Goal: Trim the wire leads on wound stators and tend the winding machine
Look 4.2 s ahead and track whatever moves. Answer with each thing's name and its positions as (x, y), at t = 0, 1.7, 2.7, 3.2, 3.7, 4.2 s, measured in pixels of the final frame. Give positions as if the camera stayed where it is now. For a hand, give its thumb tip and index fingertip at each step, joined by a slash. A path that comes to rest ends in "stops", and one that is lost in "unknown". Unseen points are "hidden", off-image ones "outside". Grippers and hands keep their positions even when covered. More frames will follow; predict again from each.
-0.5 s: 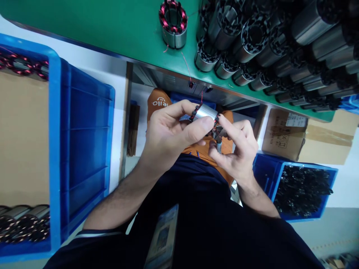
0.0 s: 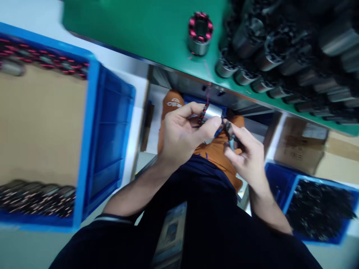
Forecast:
steel stator with red windings: (211, 116) (43, 74) (43, 74) (43, 74) hidden hidden
steel stator with red windings: (200, 34) (190, 79) (220, 133) (211, 128) (228, 123) (229, 125)
small wire snips with teal handle: (230, 135) (241, 133) (243, 148) (240, 140) (235, 146) (238, 146)
left hand: (226, 116)/(213, 119) (212, 76)/(202, 76) (238, 145)/(230, 140) (231, 137)/(217, 135) (239, 130)/(231, 127) (246, 128)/(230, 128)
right hand: (225, 144)/(224, 123) (230, 146)/(229, 127) (236, 158)/(235, 128) (235, 152)/(230, 125) (230, 150)/(231, 124) (230, 146)/(233, 124)

